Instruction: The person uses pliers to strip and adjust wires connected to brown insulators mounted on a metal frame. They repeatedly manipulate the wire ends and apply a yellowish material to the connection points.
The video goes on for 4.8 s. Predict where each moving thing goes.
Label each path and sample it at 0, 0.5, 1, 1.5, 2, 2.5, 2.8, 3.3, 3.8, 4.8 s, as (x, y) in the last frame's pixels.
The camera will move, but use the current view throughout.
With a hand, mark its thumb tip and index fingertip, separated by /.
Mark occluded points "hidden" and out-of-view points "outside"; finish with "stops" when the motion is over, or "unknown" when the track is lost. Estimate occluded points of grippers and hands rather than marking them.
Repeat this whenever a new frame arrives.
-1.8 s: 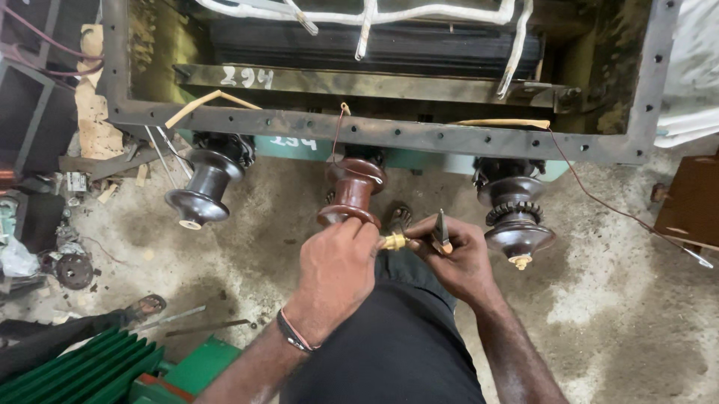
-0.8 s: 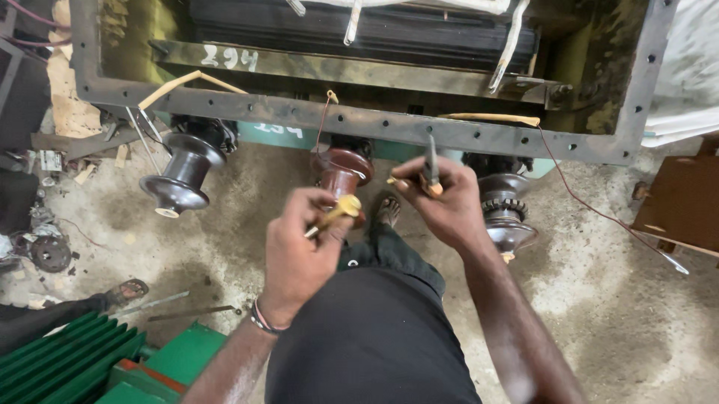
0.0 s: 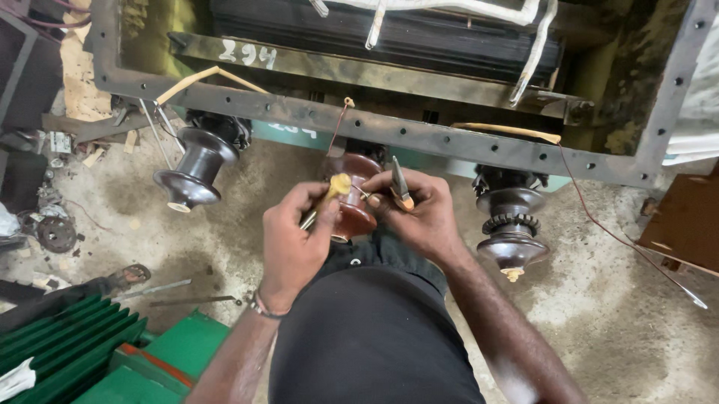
orange-handled pliers: (401, 186) (368, 203) (361, 200) (360, 199) (360, 202) (414, 179) (408, 193) (352, 197) (354, 196) (372, 199)
brass terminal stud: (328, 199) (326, 215) (328, 217) (325, 222) (332, 220) (327, 214) (309, 211) (312, 214) (309, 212) (320, 207)
copper lead wire with paper sleeve: (337, 130) (323, 130) (325, 130) (327, 130) (328, 131) (322, 131) (318, 133) (321, 136) (319, 134) (307, 136)
left hand: (337, 201)/(334, 189) (316, 226)/(320, 209) (321, 228)/(313, 214) (332, 235)/(309, 208) (329, 229)/(320, 213) (329, 222)/(323, 184) (317, 219)/(319, 186) (317, 222)/(321, 188) (312, 223)/(321, 192) (312, 224)/(308, 208)
right hand: (367, 201)/(365, 187) (357, 207)/(349, 192) (356, 205)/(352, 197) (345, 202)/(354, 204) (344, 202)/(352, 202) (400, 161)/(390, 157) (403, 211)/(394, 171) (362, 209)/(344, 179) (356, 203)/(347, 184) (374, 215)/(358, 177)

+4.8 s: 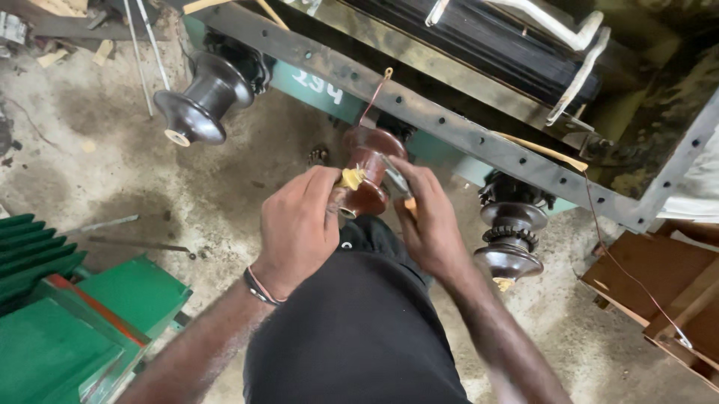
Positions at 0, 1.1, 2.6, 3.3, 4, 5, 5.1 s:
orange-handled pliers: (399, 183) (381, 187) (508, 293) (486, 380) (578, 355) (631, 346) (644, 350)
brass terminal stud: (349, 180) (358, 193) (306, 184) (334, 153) hidden hidden hidden
brass terminal stud: (502, 283) (502, 283) (500, 275) (472, 347) (585, 360) (620, 334) (620, 334)
copper lead wire with paper sleeve: (373, 100) (386, 109) (376, 89) stops
left hand: (338, 194)/(339, 177) (356, 194)/(352, 215) (304, 190)/(302, 169) (454, 328)/(481, 324) (536, 332)/(529, 319) (584, 322)/(567, 305) (581, 324)/(571, 307)
right hand: (395, 199)/(392, 158) (372, 181)/(377, 174) (493, 276)/(483, 280) (467, 357)/(466, 354) (541, 340)/(545, 331) (587, 332)/(598, 325) (597, 330)/(608, 323)

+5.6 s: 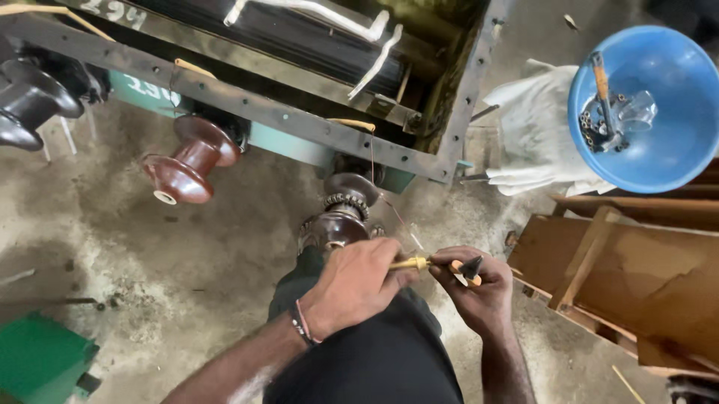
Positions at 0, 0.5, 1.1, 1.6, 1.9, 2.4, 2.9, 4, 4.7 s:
orange-handled pliers: (467, 272) (480, 254) (458, 244) (449, 256) (443, 261) (445, 260) (435, 238) (454, 241) (440, 242)
brass terminal stud: (410, 264) (405, 266) (375, 220) (378, 222) (376, 224) (377, 239) (389, 245) (399, 257) (399, 264)
small brass screw: (429, 261) (435, 254) (417, 248) (413, 257) (411, 256) (412, 254) hidden (417, 246) hidden
left hand: (407, 273)/(397, 255) (400, 266)/(387, 266) (402, 232)/(398, 234) (404, 236)/(400, 237) (404, 236)/(401, 238) (405, 256)/(403, 255) (408, 265)/(401, 255) (389, 272)/(389, 262) (394, 270)/(388, 266)
right hand: (433, 270)/(436, 258) (443, 256)/(445, 247) (420, 255)/(420, 241) (415, 258)/(415, 247) (413, 257)/(415, 248) (413, 251)/(414, 248) (414, 250)/(414, 256) (421, 249)/(419, 242) (415, 240)/(424, 257)

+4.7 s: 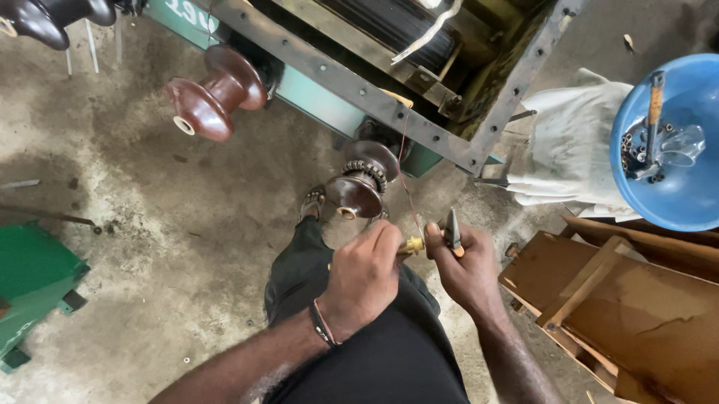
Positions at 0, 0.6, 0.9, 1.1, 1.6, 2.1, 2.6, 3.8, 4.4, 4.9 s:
orange-handled pliers: (453, 235) (458, 228) (457, 232) (449, 241) (448, 242) (435, 246) (444, 234) (449, 230) (445, 219) (441, 215)
left hand: (403, 251)/(398, 245) (401, 255)/(398, 228) (390, 255)/(401, 234) (387, 252)/(406, 235) (402, 254)/(405, 247) (400, 250)/(395, 240) (383, 256)/(397, 240) (397, 254)/(397, 239) (404, 253)/(399, 248) (413, 252)/(402, 242)
right hand: (428, 227)/(433, 247) (432, 224)/(436, 247) (433, 229)/(434, 240) (426, 238)/(428, 243) (423, 238)/(430, 244) (416, 241)/(429, 245) (422, 232)/(427, 243) (425, 230)/(428, 244) (425, 225)/(429, 239) (425, 224)/(426, 235)

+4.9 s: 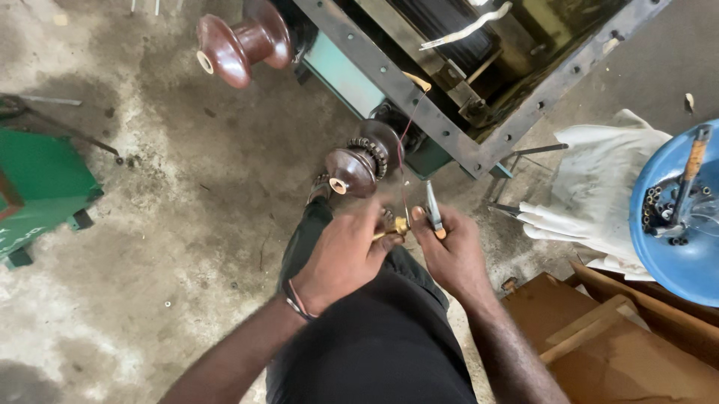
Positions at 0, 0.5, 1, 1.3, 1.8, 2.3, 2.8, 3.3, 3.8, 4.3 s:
orange-handled pliers: (434, 212) (425, 212) (427, 223) (432, 233) (457, 211) (409, 216) (400, 208) (394, 216) (409, 223) (409, 208)
brass terminal stud: (393, 229) (381, 217) (376, 224) (380, 231) (377, 200) (371, 201) (370, 203) (369, 210) (391, 204) (381, 207)
copper lead wire with paper sleeve: (401, 148) (383, 129) (332, 106) (327, 107) (322, 102) (373, 115) (401, 120) (403, 120) (411, 126) (421, 137)
left hand: (393, 238)/(385, 225) (371, 229)/(381, 209) (363, 228)/(365, 225) (373, 239)/(374, 219) (375, 213)/(384, 178) (379, 211)/(395, 175) (374, 210)/(394, 179) (373, 221)/(385, 223) (382, 210)/(380, 205) (381, 213)/(378, 203)
right hand: (415, 216)/(414, 229) (405, 215)/(401, 229) (403, 220)/(397, 243) (408, 227)/(400, 250) (429, 213)/(426, 207) (401, 213)/(407, 181) (395, 210)/(398, 190) (386, 216)/(399, 207) (399, 232)/(414, 224) (408, 210)/(406, 181)

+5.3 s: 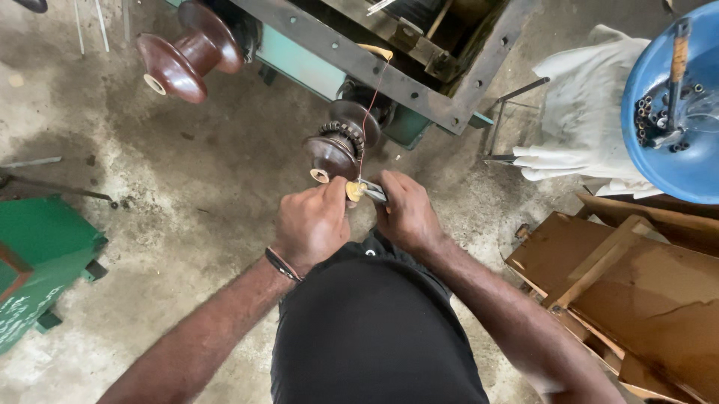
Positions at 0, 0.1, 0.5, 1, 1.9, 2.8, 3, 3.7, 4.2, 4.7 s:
orange-handled pliers: (376, 193) (376, 194) (374, 194) (441, 224) hidden (273, 206) (245, 203) hidden hidden hidden
brass terminal stud: (354, 192) (354, 191) (355, 186) (355, 213) hidden hidden hidden (267, 96) (267, 96) hidden
copper lead wire with paper sleeve: (365, 118) (364, 118) (366, 113) (348, 129) (283, 47) (283, 47) (283, 47) hidden hidden hidden
left hand: (342, 200)/(344, 194) (346, 199)/(345, 196) (343, 194)/(342, 193) (367, 230)/(357, 202) (209, 214)/(209, 209) outside outside outside outside outside
right hand: (377, 199)/(376, 185) (378, 202)/(381, 190) (377, 211)/(381, 198) (428, 223)/(425, 214) (375, 244)/(378, 227) (270, 193)/(273, 192) (247, 182)/(253, 188) outside outside outside

